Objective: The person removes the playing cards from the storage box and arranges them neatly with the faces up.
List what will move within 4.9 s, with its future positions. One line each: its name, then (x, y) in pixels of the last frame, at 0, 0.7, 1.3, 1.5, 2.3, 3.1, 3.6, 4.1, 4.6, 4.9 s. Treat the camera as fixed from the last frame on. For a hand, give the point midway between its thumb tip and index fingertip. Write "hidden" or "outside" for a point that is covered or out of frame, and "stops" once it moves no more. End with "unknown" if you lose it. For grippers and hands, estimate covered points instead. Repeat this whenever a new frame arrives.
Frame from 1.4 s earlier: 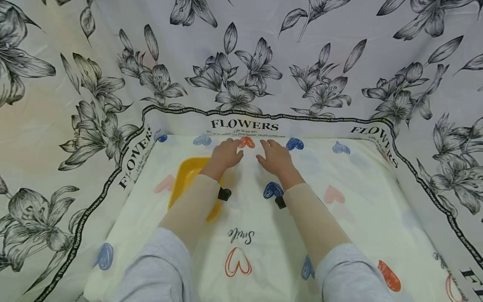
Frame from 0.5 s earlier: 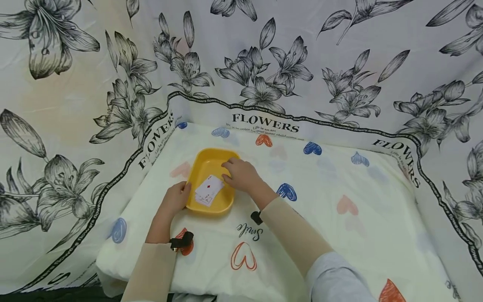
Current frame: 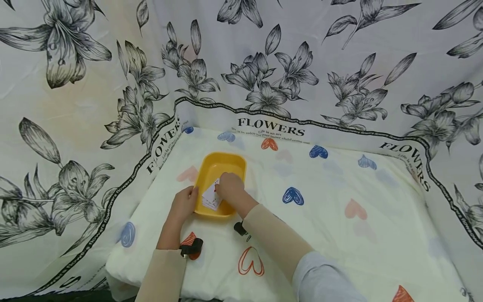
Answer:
ace of diamonds card: (212, 193) (210, 195) (215, 193) (214, 194) (216, 190) (218, 188) (237, 182) (265, 181) (277, 189) (277, 193)
right hand: (214, 188) (212, 190) (213, 195) (214, 196) (213, 194) (215, 191) (233, 185) (260, 183) (274, 192) (273, 196)

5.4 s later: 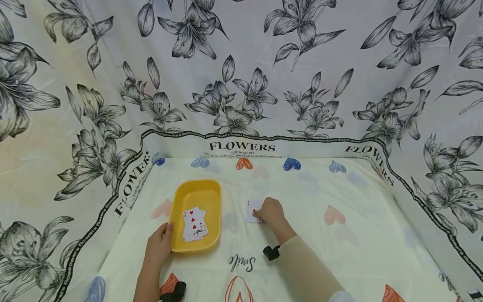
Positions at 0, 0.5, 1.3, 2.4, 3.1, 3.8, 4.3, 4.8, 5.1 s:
three of hearts card: (192, 220) (192, 220) (192, 220) (190, 221) (190, 221) (191, 219) (192, 219) (197, 211) (204, 207)
right hand: (253, 215) (254, 215) (210, 205) (187, 220) (187, 222) (188, 218) (189, 219) (193, 212) (200, 206)

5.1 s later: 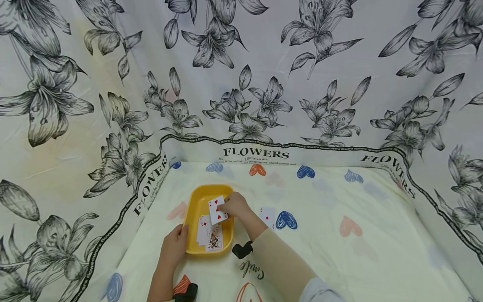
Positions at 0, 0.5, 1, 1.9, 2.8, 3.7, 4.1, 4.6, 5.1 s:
three of hearts card: (218, 210) (245, 202) (282, 205) (295, 218) stops
right hand: (214, 210) (242, 200) (281, 204) (296, 218) (277, 206) (207, 211) (199, 219) (200, 224) (202, 226)

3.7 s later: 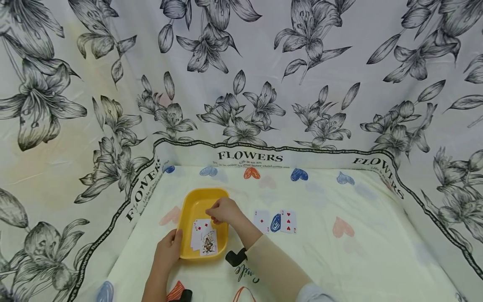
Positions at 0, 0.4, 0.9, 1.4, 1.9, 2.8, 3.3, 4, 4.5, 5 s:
eight of diamonds card: (202, 228) (202, 228) (196, 227) (198, 228) (199, 228) (197, 227) (199, 225) (202, 210) (231, 200) (277, 203)
right hand: (202, 215) (193, 223) (194, 229) (196, 230) (198, 227) (197, 231) (199, 226) (199, 206) (230, 194) (278, 200)

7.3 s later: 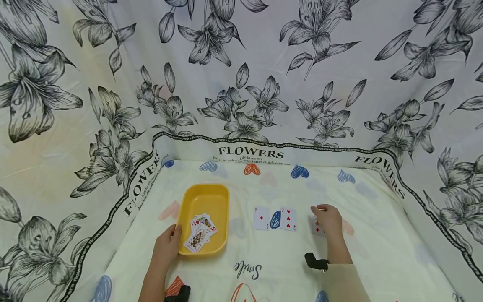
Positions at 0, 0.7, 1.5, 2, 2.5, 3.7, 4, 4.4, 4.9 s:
joker card: (196, 240) (196, 240) (196, 240) (194, 240) (196, 237) (196, 218) (223, 208) (286, 210) (336, 225)
right hand: (310, 209) (227, 203) (188, 235) (194, 234) (196, 233) (194, 214) (221, 205) (283, 203) (334, 220)

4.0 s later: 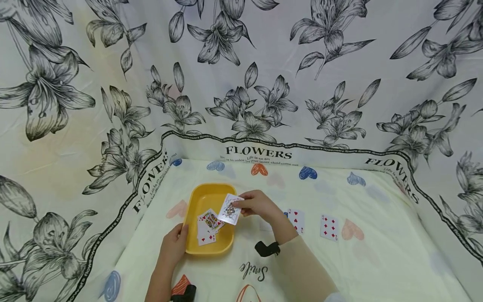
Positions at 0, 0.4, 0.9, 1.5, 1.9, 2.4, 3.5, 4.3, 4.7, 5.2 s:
joker card: (230, 209) (294, 213) (346, 229) (359, 233) stops
right hand: (228, 205) (291, 204) (343, 223) (359, 228) (361, 230) (354, 216) (268, 195) (206, 211) (201, 218) (204, 223)

